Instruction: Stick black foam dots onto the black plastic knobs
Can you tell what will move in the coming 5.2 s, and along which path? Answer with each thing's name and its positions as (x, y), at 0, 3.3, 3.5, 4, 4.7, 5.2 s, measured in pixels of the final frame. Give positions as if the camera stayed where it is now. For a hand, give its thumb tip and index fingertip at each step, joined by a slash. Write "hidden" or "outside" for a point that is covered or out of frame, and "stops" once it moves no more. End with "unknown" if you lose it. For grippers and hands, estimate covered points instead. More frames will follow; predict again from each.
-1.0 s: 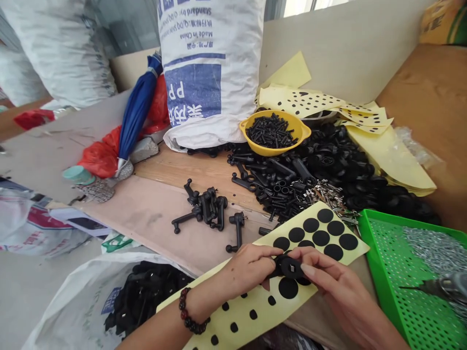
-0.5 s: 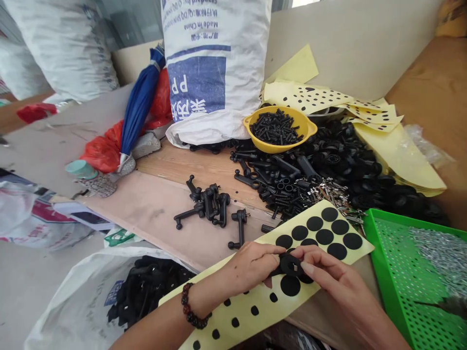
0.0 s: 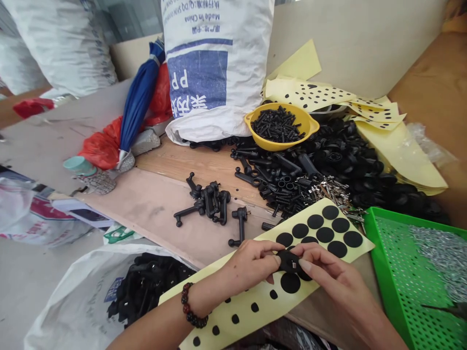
black plastic crank knob: (240, 226) (253, 225) (271, 250) (278, 256) stops
black foam dot: (290, 282) (301, 270) (291, 256) (288, 258) (284, 259) (283, 260)
left hand: (280, 261)/(288, 253) (250, 237)/(254, 219) (274, 260)/(275, 240) (265, 263)/(280, 247) (266, 265)/(282, 250) (272, 260)/(280, 255)
right hand: (299, 260)/(306, 274) (309, 261)/(312, 276) (302, 252)/(306, 267) (295, 256)/(306, 271) (291, 257)/(302, 271) (285, 257)/(292, 265)

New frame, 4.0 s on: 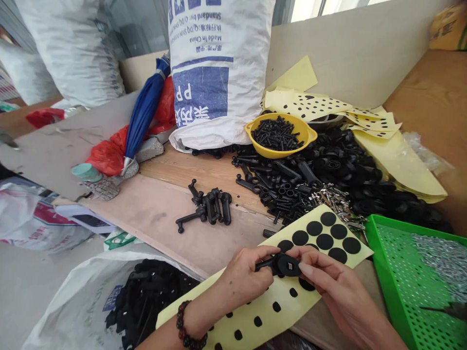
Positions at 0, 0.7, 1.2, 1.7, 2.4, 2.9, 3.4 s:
black plastic crank knob: (280, 263) (278, 265) (277, 264) (275, 277) (262, 286) hidden hidden
black foam dot: (290, 265) (285, 266) (285, 267) (280, 280) (266, 280) hidden hidden
left hand: (267, 271)/(282, 254) (268, 273)/(284, 257) (274, 268)/(282, 263) (282, 276)/(287, 275) (285, 284)/(267, 270) unknown
right hand: (297, 263)/(308, 279) (293, 264)/(304, 279) (286, 264)/(294, 273) (284, 280)/(287, 287) (285, 278)/(272, 266) unknown

